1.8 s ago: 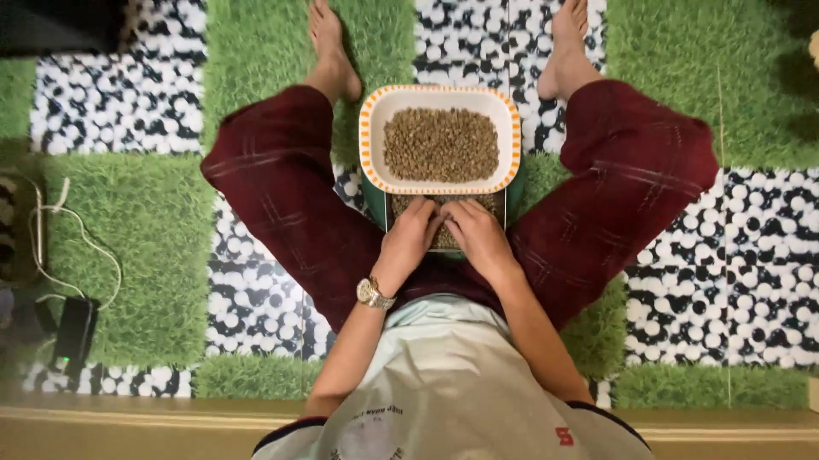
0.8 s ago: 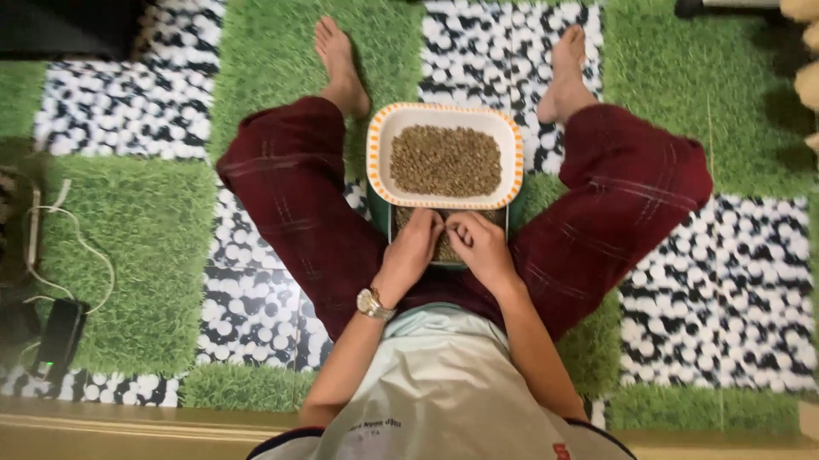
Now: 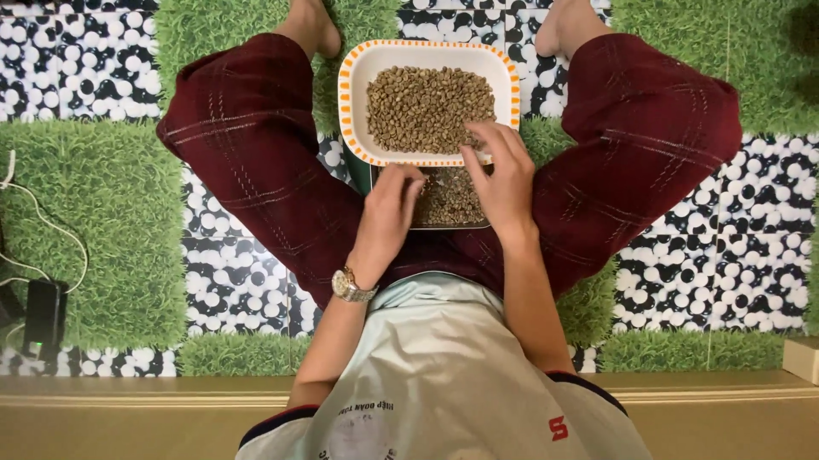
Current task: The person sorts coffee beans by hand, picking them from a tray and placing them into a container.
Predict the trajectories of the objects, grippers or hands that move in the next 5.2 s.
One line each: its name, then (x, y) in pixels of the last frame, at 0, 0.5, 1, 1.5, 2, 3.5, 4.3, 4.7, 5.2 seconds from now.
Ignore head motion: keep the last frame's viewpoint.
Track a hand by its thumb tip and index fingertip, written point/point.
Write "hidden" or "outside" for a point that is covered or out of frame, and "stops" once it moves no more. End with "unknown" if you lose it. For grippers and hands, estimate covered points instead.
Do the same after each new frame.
pinch of coffee beans: (421, 183) (374, 124) hidden hidden hidden hidden hidden hidden hidden
left hand: (420, 180)/(423, 180) (374, 134)/(375, 118) (415, 211)/(416, 197) (432, 203)/(428, 191) (415, 206)/(424, 197) (430, 199)/(430, 190) (403, 195)/(402, 190) (420, 207)/(417, 212) (415, 200)/(424, 194)
right hand: (467, 144)/(468, 124) (466, 186)/(465, 177) (447, 201)/(441, 190) (439, 206)/(436, 198) (442, 209)/(434, 201) (458, 187)/(459, 182) (462, 204)/(460, 190) (462, 214)/(454, 199) (435, 194)/(433, 188)

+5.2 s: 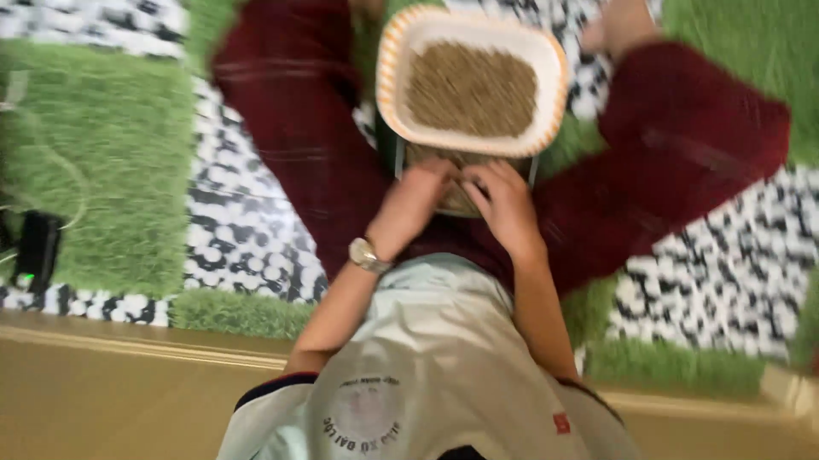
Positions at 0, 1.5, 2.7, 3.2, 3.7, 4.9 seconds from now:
pinch of coffee beans: hidden hidden (458, 135) (442, 93) hidden hidden
left hand: (447, 187)/(457, 183) (463, 209)/(466, 204) (452, 135)/(461, 130) (445, 114)/(446, 114) (454, 114)/(440, 122) (455, 200)/(456, 185)
right hand: (467, 185)/(466, 179) (485, 213)/(481, 201) (493, 141)/(496, 134) (485, 205)/(487, 197) (485, 199)/(487, 184) (484, 203)/(485, 200)

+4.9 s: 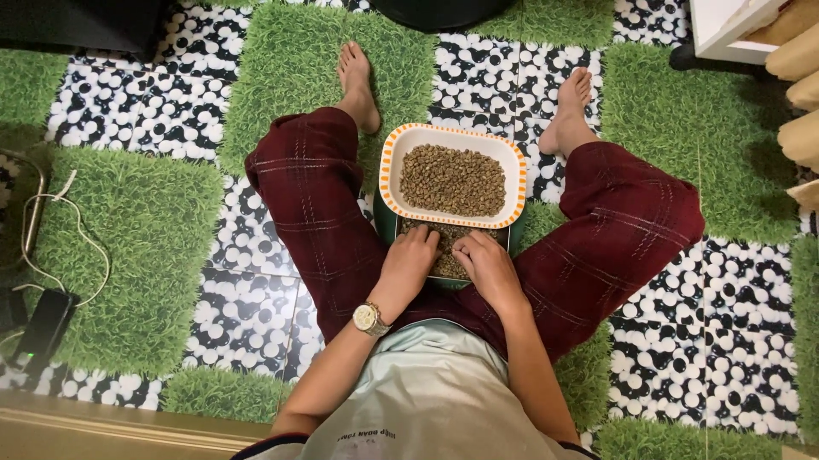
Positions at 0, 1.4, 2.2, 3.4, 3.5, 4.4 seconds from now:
left hand: (431, 253)/(432, 239) (439, 251)/(439, 241) (454, 198)/(456, 181) (454, 262)/(464, 237) (453, 264)/(463, 237) (456, 267)/(458, 247)
right hand: (457, 254)/(458, 251) (461, 259)/(465, 253) (486, 226)/(486, 217) (473, 62)/(479, 64) (475, 60)/(481, 64) (483, 40)/(501, 52)

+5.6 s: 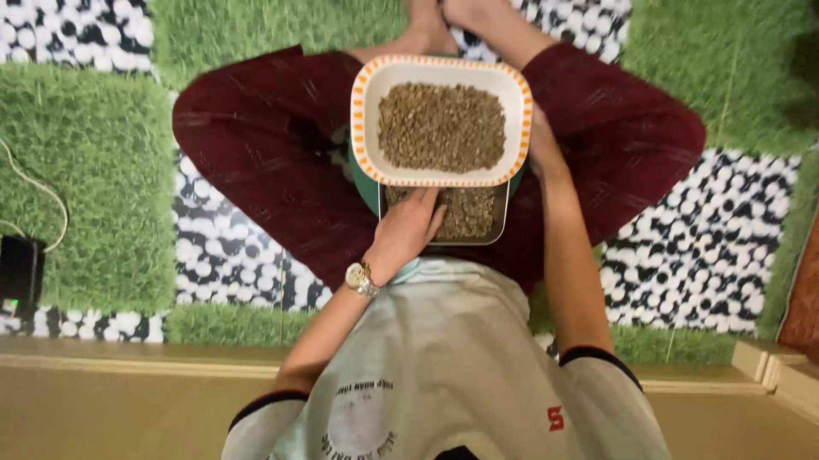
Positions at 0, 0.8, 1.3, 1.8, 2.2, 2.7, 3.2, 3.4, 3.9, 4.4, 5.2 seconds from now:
left hand: (438, 207)/(437, 178) (436, 212)/(436, 201) (431, 210)/(433, 204) (434, 208)/(434, 205) (441, 207)/(440, 206) (417, 154)/(420, 146) (432, 203)/(430, 193) (425, 201)/(430, 191) (427, 197)/(432, 194) (433, 195)/(431, 196) (406, 118)/(391, 129)
right hand: (515, 96)/(509, 82) (451, 210)/(452, 196) (446, 209)/(446, 201) (448, 206)/(446, 201) (452, 206)/(451, 201) (473, 171)/(475, 163) (453, 202)/(451, 190) (449, 202)/(450, 194) (451, 192)/(449, 188) (445, 185)/(446, 177) (450, 200)/(450, 186)

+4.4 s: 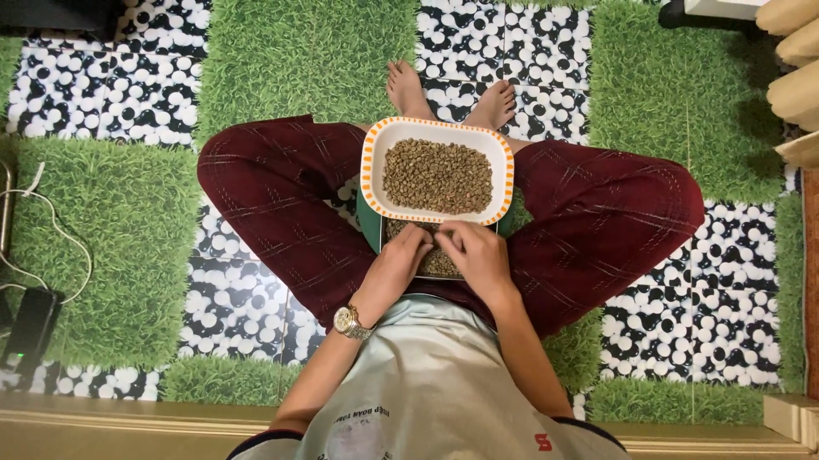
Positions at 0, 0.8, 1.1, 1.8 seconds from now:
pinch of coffee beans: hidden hidden (446, 245) (463, 205)
left hand: (431, 244)/(429, 245) (407, 178)/(394, 186) (411, 184)/(395, 186) (408, 257)/(404, 246)
right hand: (442, 236)/(443, 228) (447, 249)/(447, 237) (446, 250)/(447, 244) (458, 212)/(459, 200)

